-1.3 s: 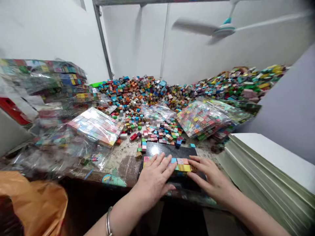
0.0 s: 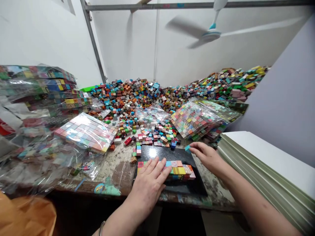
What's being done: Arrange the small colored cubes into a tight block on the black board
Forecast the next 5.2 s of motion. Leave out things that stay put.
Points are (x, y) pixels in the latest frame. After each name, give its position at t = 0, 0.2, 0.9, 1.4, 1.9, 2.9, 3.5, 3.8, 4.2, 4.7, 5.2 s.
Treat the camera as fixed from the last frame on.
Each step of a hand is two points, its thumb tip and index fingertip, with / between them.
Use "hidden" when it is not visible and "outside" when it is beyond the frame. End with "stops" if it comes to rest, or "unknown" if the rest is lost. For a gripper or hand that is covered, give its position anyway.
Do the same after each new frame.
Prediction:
light blue cube: (188, 149) (186, 163) stops
red cube piece: (128, 141) (128, 141) (128, 141) (128, 141) (128, 141) (131, 133) (194, 163) (192, 167) (192, 168) (186, 167) (192, 167)
left hand: (163, 182)/(171, 167) (164, 182)/(171, 167) (165, 182)/(170, 167) (166, 177)/(171, 164) (163, 179)/(169, 167) (166, 179)/(169, 167) (163, 180)/(171, 166) (162, 180)/(172, 167) (162, 180)/(172, 167) (158, 177)/(172, 167) (167, 179)/(174, 165)
right hand: (190, 148)/(188, 148) (189, 164)/(187, 162) (179, 161)/(173, 154) (132, 150)/(139, 145) (153, 143)/(150, 139) (130, 136)/(132, 136) (195, 164)/(193, 160) (195, 167)/(188, 160) (191, 173)/(189, 157) (181, 176)/(177, 162) (185, 179)/(192, 154)

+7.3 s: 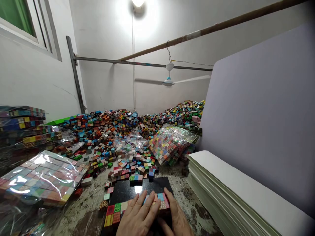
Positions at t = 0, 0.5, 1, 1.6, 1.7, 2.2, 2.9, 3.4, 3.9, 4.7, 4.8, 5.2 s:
left hand: (147, 215)/(160, 200) (151, 219)/(160, 201) (148, 221)/(160, 201) (153, 225)/(159, 200) (153, 226)/(159, 200) (152, 225)/(160, 201) (151, 223)/(160, 202) (149, 235)/(151, 195) outside/(152, 199) (145, 227)/(146, 194) (138, 223)/(129, 191) (108, 231)/(105, 208)
right hand: (165, 217)/(167, 192) (164, 215)/(169, 190) (164, 216)/(169, 191) (163, 216)/(167, 192) (163, 216)/(166, 192) (163, 216)/(167, 192) (162, 216)/(166, 191) (161, 216)/(169, 187) (162, 212)/(161, 194) (169, 206)/(171, 188) (172, 209)/(174, 192) (167, 215)/(168, 196)

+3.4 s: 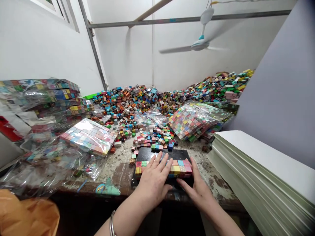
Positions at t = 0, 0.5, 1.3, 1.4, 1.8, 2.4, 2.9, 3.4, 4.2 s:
red cube piece: (188, 166) (188, 166) (188, 166) (188, 166) (187, 167) (188, 167) (188, 167) (188, 167) (181, 168)
left hand: (170, 186)/(174, 160) (169, 188)/(174, 164) (168, 181)/(169, 158) (162, 176)/(154, 154) (139, 177)/(135, 163) (138, 177)/(134, 162) (144, 179)/(138, 154) (144, 177)/(138, 156) (128, 171)/(124, 158)
right hand: (181, 176)/(190, 157) (183, 174)/(181, 161) (191, 171)/(192, 159) (193, 173)/(195, 162) (188, 176)/(188, 164) (183, 183)/(190, 166) (177, 179)/(186, 157) (179, 178)/(186, 159) (177, 178)/(180, 161)

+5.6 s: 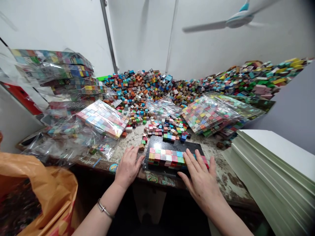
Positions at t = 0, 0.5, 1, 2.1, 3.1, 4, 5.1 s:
row of pink and dark red cubes: hidden hidden hidden hidden (148, 126) (155, 130) (150, 129)
right hand: (182, 169)/(184, 154) (171, 166)/(173, 152) (165, 166)/(168, 150) (165, 133)/(163, 129) (146, 130)/(148, 121) (155, 134)/(156, 130) (148, 133)/(145, 127)

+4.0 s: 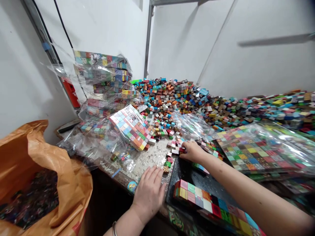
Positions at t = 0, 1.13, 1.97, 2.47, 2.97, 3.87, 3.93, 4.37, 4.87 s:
row of pink and dark red cubes: (181, 150) (175, 147) (176, 147) (176, 147) (190, 146) (204, 192) (205, 194) (223, 208) (223, 208)
left hand: (164, 183)/(165, 170) (164, 183)/(165, 172) (164, 183)/(165, 173) (164, 183)/(165, 173) (164, 184)/(165, 174) (200, 223)/(200, 192) (204, 227)/(203, 194) (201, 221)/(205, 196) (199, 217)/(208, 198)
right hand: (181, 156)/(182, 151) (173, 152)/(170, 143) (171, 153)/(174, 142) (172, 152)/(175, 149) (181, 152)/(186, 148) (196, 202)/(194, 183) (196, 203)/(193, 182) (209, 184)/(192, 171) (214, 186)/(201, 172)

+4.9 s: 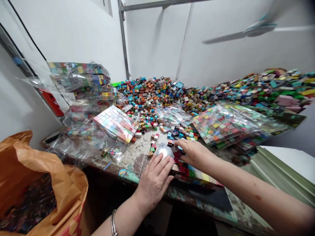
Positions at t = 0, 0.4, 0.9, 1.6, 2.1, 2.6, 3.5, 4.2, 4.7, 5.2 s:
row of green and blue cubes: hidden (181, 149) (181, 149) (181, 149) (179, 146) (193, 148) (194, 170) stops
left hand: (171, 176)/(175, 161) (170, 176)/(175, 162) (169, 175)/(175, 162) (170, 178)/(176, 162) (182, 184)/(185, 163) (179, 180)/(184, 163) (178, 177)/(186, 166) (176, 175)/(185, 167) stops
right hand: (183, 155)/(175, 147) (186, 164)/(195, 162) (185, 161)/(192, 165) (184, 152)/(182, 149) (177, 148)/(178, 146) (196, 152)/(195, 150) (203, 176)/(199, 173) (188, 146)/(186, 136) (188, 134)/(188, 129) (182, 146)/(184, 145)

